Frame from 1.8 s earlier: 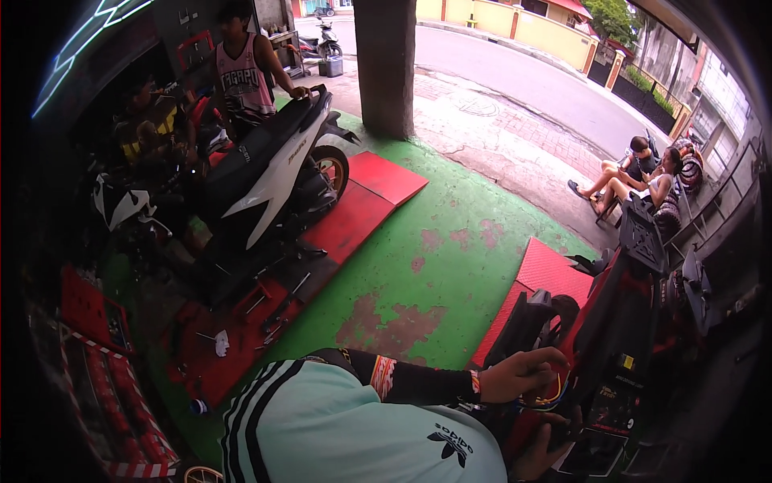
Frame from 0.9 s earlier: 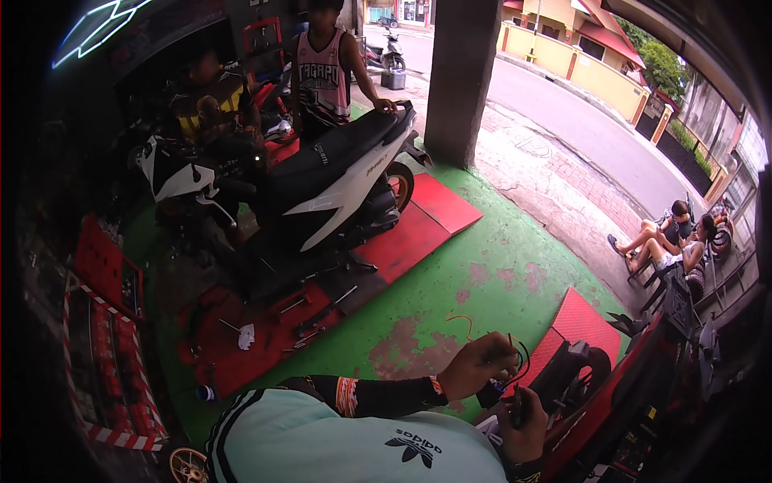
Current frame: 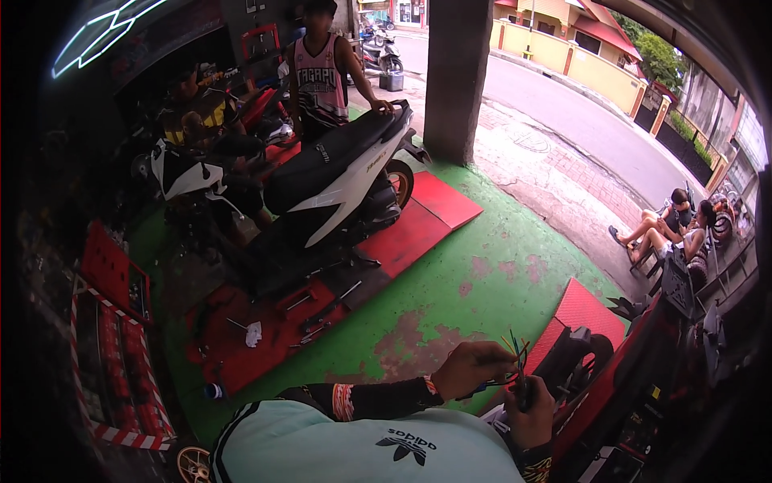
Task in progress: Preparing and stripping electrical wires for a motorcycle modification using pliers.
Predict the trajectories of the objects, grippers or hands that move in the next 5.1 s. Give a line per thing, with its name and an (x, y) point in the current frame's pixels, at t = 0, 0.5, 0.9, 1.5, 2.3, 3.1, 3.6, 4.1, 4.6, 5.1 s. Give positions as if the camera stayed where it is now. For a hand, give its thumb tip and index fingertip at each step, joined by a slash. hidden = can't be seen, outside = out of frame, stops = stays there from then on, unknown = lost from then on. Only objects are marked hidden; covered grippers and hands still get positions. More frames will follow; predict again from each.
wire stripper pliers: (522, 389) (531, 391) (542, 395) (544, 388) (545, 384) (544, 388) (541, 392) (537, 396) stops
relay harness with multicolored wires: (507, 368) (518, 381) (529, 389) (524, 390) (524, 386) (522, 390) (517, 395) (514, 398) stops
left hand: (509, 369)/(514, 361) (512, 375)/(514, 371) (522, 383)/(528, 377) (523, 376)/(531, 369) (523, 371)/(531, 362) (522, 377)/(532, 371) (519, 383)/(528, 376) (517, 385)/(527, 377) (517, 388)/(527, 380) (513, 390)/(523, 385)
right hand: (509, 396)/(520, 386) (516, 402)/(532, 386) (532, 404)/(547, 388) (537, 403)/(557, 384) (539, 397)/(559, 379) (539, 400)/(556, 387) (534, 405)/(553, 391) (530, 408)/(549, 395) (526, 411)/(547, 396) (524, 412)/(543, 400)

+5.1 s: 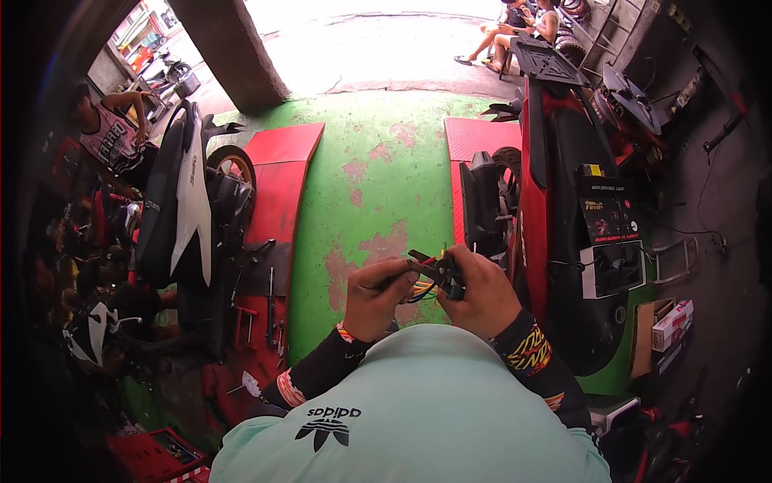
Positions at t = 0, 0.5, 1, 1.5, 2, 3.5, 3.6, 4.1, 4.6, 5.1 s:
left hand: (412, 277)/(417, 265) (410, 278)/(415, 268) (412, 276)/(419, 265) (411, 272)/(415, 262) (414, 270)/(419, 259) (447, 265)/(412, 275) (451, 266)/(418, 273) (443, 279)/(435, 268) (431, 284)/(423, 275) (437, 284)/(425, 273)
right hand: (443, 290)/(451, 265) (442, 289)/(447, 258) (443, 293)/(447, 258) (445, 285)/(450, 253) (447, 280)/(454, 259) (447, 286)/(446, 266) (442, 280)/(444, 266) (445, 276)/(443, 264) (427, 296)/(423, 276) (428, 292)/(427, 271)

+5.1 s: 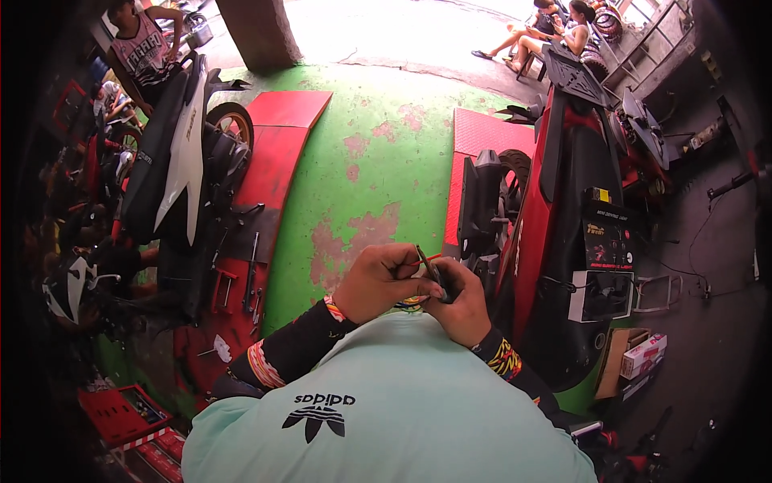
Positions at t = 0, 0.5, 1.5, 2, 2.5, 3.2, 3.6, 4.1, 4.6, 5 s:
wire stripper pliers: (434, 274) (434, 276) (518, 286) (519, 293) (485, 255) (499, 260) (491, 276) (471, 283) (470, 285) (460, 287)
relay harness with multicolored wires: (411, 303) (407, 304) (443, 282) (444, 268) (443, 267) (436, 272) (432, 273) (430, 271) (424, 277) (425, 278)
left hand: (433, 289)/(423, 276) (433, 288)/(405, 277) (433, 273)/(411, 261) (423, 264)/(411, 248) (430, 279)/(410, 254) (420, 271)/(401, 234) (430, 279)/(413, 220) (437, 286)/(439, 265) (428, 282)/(432, 274) (421, 277)/(429, 265)
right hand: (422, 295)/(424, 272) (421, 307)/(416, 280) (503, 310)/(534, 277) (502, 311)/(533, 274) (461, 266)/(479, 231) (460, 279)/(471, 233) (452, 288)/(470, 236) (442, 292)/(466, 238) (467, 302)/(487, 242) (462, 304)/(479, 244)

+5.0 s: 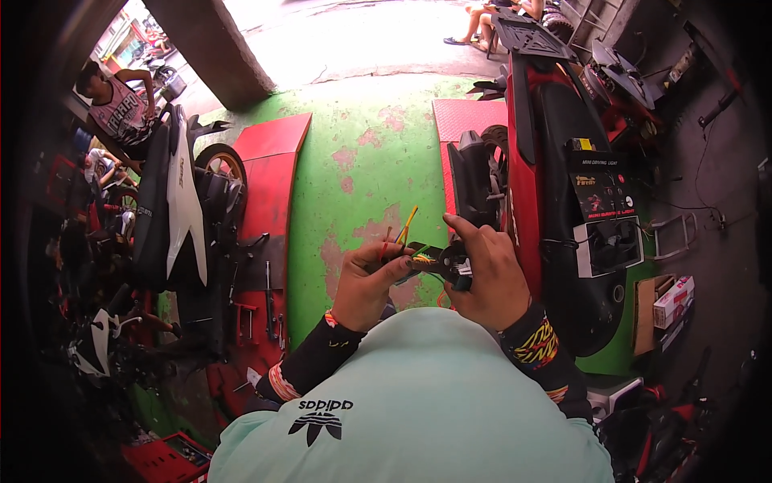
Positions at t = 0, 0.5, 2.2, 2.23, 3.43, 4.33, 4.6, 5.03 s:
wire stripper pliers: (445, 262) (437, 256) (436, 248) (437, 248) (442, 255) (441, 272) (438, 261) (444, 260)
relay harness with multicolored wires: (408, 260) (407, 257) (409, 254) (409, 254) (416, 274) (418, 294) stops
left hand: (404, 259)/(410, 246) (402, 258)/(409, 248) (402, 246)/(405, 224) (402, 244)/(399, 217) (431, 266)/(431, 246) (435, 272)/(420, 274) (440, 268)/(429, 264) (441, 268)/(431, 265)
right hand: (453, 279)/(452, 215) (443, 276)/(443, 209) (444, 266)/(439, 213) (444, 265)/(439, 213) (443, 277)/(441, 225) (428, 293)/(422, 252) (431, 287)/(426, 245) (440, 288)/(434, 244)

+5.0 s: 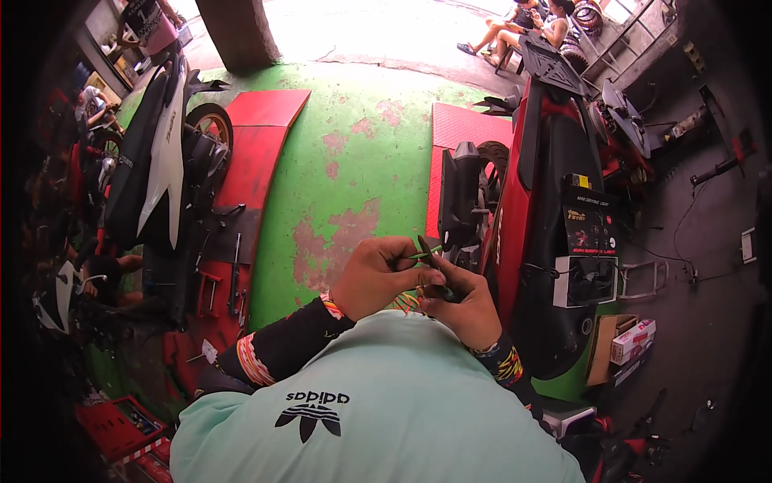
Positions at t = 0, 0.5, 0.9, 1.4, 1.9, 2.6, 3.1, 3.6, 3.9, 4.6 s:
wire stripper pliers: (435, 270) (599, 245) (497, 251) (505, 265) (469, 239) (461, 218) (472, 220) (472, 240) (476, 246) (461, 266)
relay harness with multicolored wires: (405, 302) (343, 276) (383, 261) (392, 240) (404, 243) (389, 240) (402, 247) (422, 259) (428, 264) (417, 273)
left hand: (434, 278)/(424, 274) (363, 235)/(331, 242) (395, 225)/(365, 227) (378, 230)/(364, 214) (363, 233)/(353, 219) (320, 214)/(336, 201) (389, 253)/(364, 216) (418, 267)/(407, 229) (435, 275)/(427, 249) (411, 261)/(415, 252)
right hand: (428, 298)/(429, 253) (585, 260)/(595, 236) (478, 273)/(505, 230) (475, 273)/(495, 234) (443, 249)/(459, 211) (433, 235)/(436, 205) (441, 235)/(448, 208) (435, 250)/(453, 218) (436, 254)/(455, 224) (448, 278)/(459, 242)

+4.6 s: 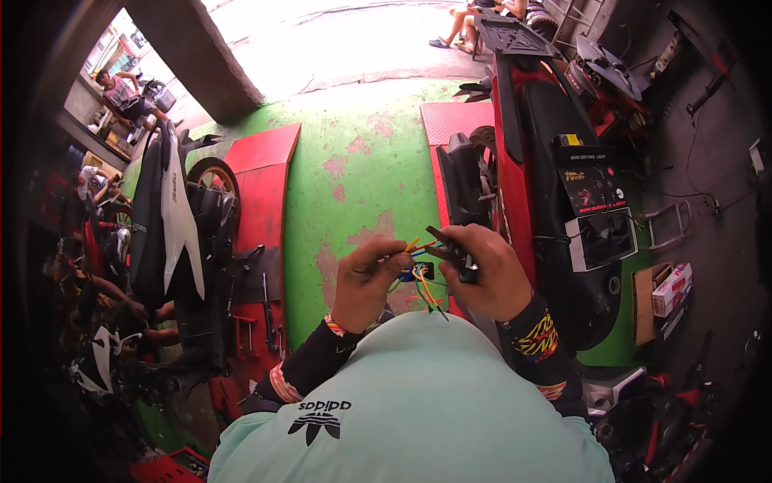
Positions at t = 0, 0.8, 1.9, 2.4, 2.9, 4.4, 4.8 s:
wire stripper pliers: (454, 252) (431, 257) (425, 251) (433, 256) (458, 273) (464, 272) (472, 272)
relay harness with multicolored wires: (415, 269) (419, 273) (414, 268) (421, 273) (430, 292) (431, 290) (441, 289)
left hand: (406, 259)/(408, 250) (407, 258)/(413, 245) (404, 253)/(408, 241) (416, 253)/(418, 248) (452, 268)/(433, 262) (444, 265)/(450, 265) (454, 267)/(461, 266)
right hand: (445, 267)/(446, 230) (438, 271)/(421, 223) (431, 267)/(415, 218) (432, 271)/(425, 221) (447, 288)/(448, 234) (456, 290)/(466, 233) (465, 291)/(479, 232)

